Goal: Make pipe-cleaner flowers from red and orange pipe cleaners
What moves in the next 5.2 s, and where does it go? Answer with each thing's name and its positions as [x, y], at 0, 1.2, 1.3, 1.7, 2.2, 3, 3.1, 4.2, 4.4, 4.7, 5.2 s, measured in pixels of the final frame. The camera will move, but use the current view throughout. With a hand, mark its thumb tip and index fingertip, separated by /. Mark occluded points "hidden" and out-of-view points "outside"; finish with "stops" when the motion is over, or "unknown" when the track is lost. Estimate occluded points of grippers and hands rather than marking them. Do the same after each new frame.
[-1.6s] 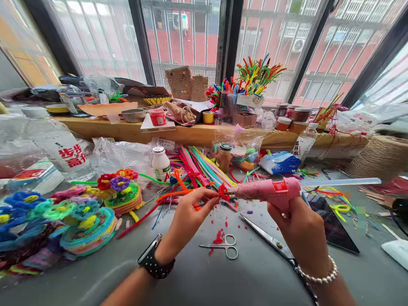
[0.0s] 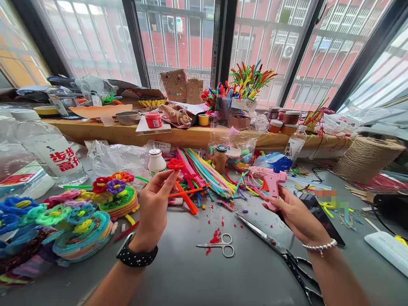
pink hot glue gun: [270, 181] [266, 202] [267, 206] [280, 220] stops
red pipe-cleaner flower: [175, 165] [182, 167] [181, 168] [188, 170] [178, 166] [192, 172] [195, 174] [220, 202] stops
left hand: [178, 175]/[176, 172] [184, 176]/[182, 173] [184, 177]/[182, 173] [187, 180]/[186, 176] [179, 177]/[179, 174] [192, 182]/[193, 178] [195, 183]/[195, 181] [216, 207]/[216, 213] stops
right hand: [268, 196]/[267, 184] [278, 210]/[273, 206] [278, 213]/[275, 208] [262, 195]/[257, 194] [206, 202]/[204, 203] [205, 213]/[205, 214] [205, 212]/[205, 212] [232, 199]/[233, 198] [230, 202]/[229, 200] [230, 203]/[226, 203] [230, 205]/[227, 203]

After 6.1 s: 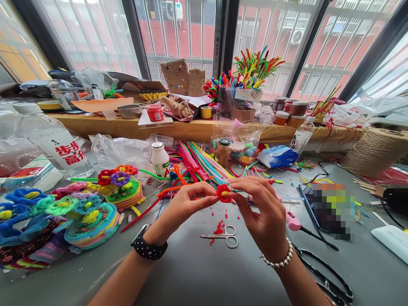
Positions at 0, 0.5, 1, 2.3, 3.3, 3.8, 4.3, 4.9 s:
red pipe-cleaner flower: [224, 193] [223, 193] [223, 195] [222, 193] [200, 171] [202, 173] [214, 188] [221, 198]
small yellow pipe-cleaner piece: [225, 194] [225, 195] hidden [223, 194] [201, 169] [202, 170] [213, 185] [221, 198]
left hand: [219, 199]/[219, 203] [219, 199]/[219, 204] [219, 199]/[219, 205] [218, 196]/[218, 202] [201, 179]/[205, 178] [202, 182]/[205, 178] [210, 193]/[214, 195] [217, 201]/[216, 202]
right hand: [236, 195]/[229, 190] [232, 194]/[227, 196] [231, 195]/[226, 196] [233, 194]/[227, 193] [205, 209]/[207, 215] [206, 208]/[211, 216] [229, 191]/[226, 193] [235, 195]/[231, 196]

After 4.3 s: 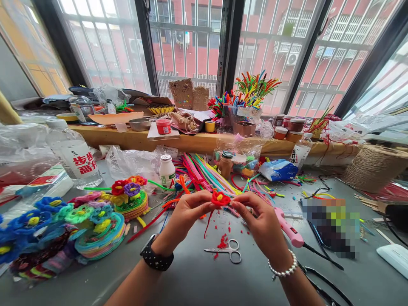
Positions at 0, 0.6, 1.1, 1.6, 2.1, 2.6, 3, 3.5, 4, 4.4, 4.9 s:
red pipe-cleaner flower: [221, 200] [227, 209] [226, 207] [226, 207] [226, 206] [229, 213] [233, 202] [209, 195] [173, 175] [167, 182] [166, 182]
small yellow pipe-cleaner piece: [220, 197] [227, 209] [226, 208] [226, 209] [226, 207] [229, 213] [233, 202] [213, 197] hidden hidden hidden
left hand: [217, 204]/[220, 207] [223, 212]/[222, 213] [223, 210]/[220, 212] [223, 211]/[222, 214] [223, 209]/[220, 212] [225, 214]/[226, 213] [220, 198]/[228, 207] [205, 189]/[206, 191] [170, 174]/[171, 171] [166, 175]/[166, 176] [167, 175]/[168, 176]
right hand: [234, 204]/[232, 205] [240, 207]/[237, 208] [235, 212]/[230, 209] [235, 212]/[230, 212] [245, 203]/[246, 196] [234, 208]/[234, 212] [241, 198]/[237, 202] [230, 202]/[228, 207] [214, 213]/[215, 230] [187, 212]/[185, 209] [189, 216]/[191, 216]

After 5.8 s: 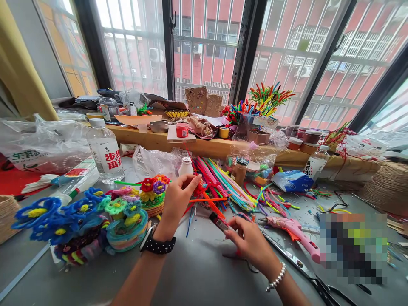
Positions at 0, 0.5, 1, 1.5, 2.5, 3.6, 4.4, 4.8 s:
red pipe-cleaner flower: [198, 187] [204, 189] [208, 191] [203, 193] [213, 218] [224, 225] [221, 223] [221, 222]
red and white lighter: [221, 224] [251, 203] [274, 200] [239, 215] [286, 211] [245, 208] [235, 211] [236, 209]
left hand: [203, 179]/[202, 180] [201, 182]/[204, 178] [205, 185]/[208, 179] [204, 182]/[203, 180] [223, 202]/[218, 206] [232, 216]/[230, 223] [232, 212]/[227, 219] [229, 208]/[226, 215]
right hand: [226, 230]/[225, 231] [254, 207]/[248, 210] [277, 198]/[270, 203] [230, 223]/[233, 228] [280, 200]/[286, 210] [244, 211]/[231, 212] [258, 204]/[238, 221] [243, 219]/[237, 202]

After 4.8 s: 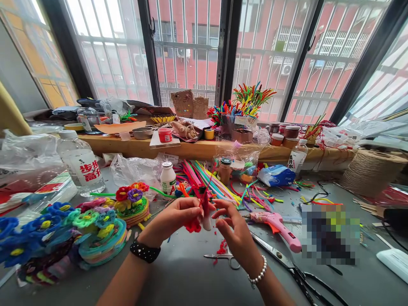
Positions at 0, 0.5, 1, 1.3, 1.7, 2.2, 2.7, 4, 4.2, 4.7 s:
red pipe-cleaner flower: [193, 225] [195, 226] [187, 218] [191, 224] [194, 221] [193, 219] [162, 185] [174, 191] [174, 191] [171, 188]
red and white lighter: [206, 211] [207, 211] [197, 202] [202, 209] [205, 207] [212, 185] [188, 199] [181, 207] [183, 207] [185, 207]
left hand: [201, 211]/[199, 218] [203, 212]/[200, 219] [194, 203]/[195, 209] [201, 210]/[198, 218] [202, 208]/[202, 216] [199, 207]/[201, 214] [158, 178]/[159, 178] [175, 184]/[176, 183] [174, 183]/[175, 183] [168, 181]/[167, 180]
right hand: [215, 220]/[212, 203] [204, 231]/[203, 225] [218, 220]/[222, 230] [210, 210]/[204, 205] [208, 202]/[201, 204] [200, 183]/[202, 187] [192, 193]/[181, 204] [187, 190]/[183, 217] [187, 190]/[184, 216] [188, 193]/[185, 215]

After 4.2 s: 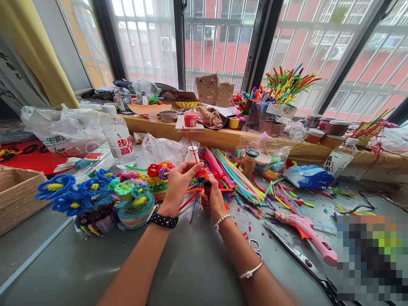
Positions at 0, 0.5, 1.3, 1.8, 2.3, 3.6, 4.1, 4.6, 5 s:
red pipe-cleaner flower: [201, 173] [199, 170] [202, 172] [203, 173] [203, 172] [206, 177] [203, 175] [210, 175] [229, 179]
small yellow pipe-cleaner piece: hidden hidden hidden hidden hidden [206, 176] [203, 174] [211, 176] [229, 180]
red and white lighter: [207, 190] [208, 190] [207, 190] [207, 191] [208, 191] hidden [222, 205] [211, 213] [220, 218]
left hand: [203, 165]/[202, 166] [197, 162]/[195, 161] [201, 164]/[200, 165] [203, 165]/[201, 165] [203, 165]/[201, 165] [205, 165]/[206, 170] [201, 164]/[202, 167] [205, 166]/[205, 167] [222, 180]/[227, 175]

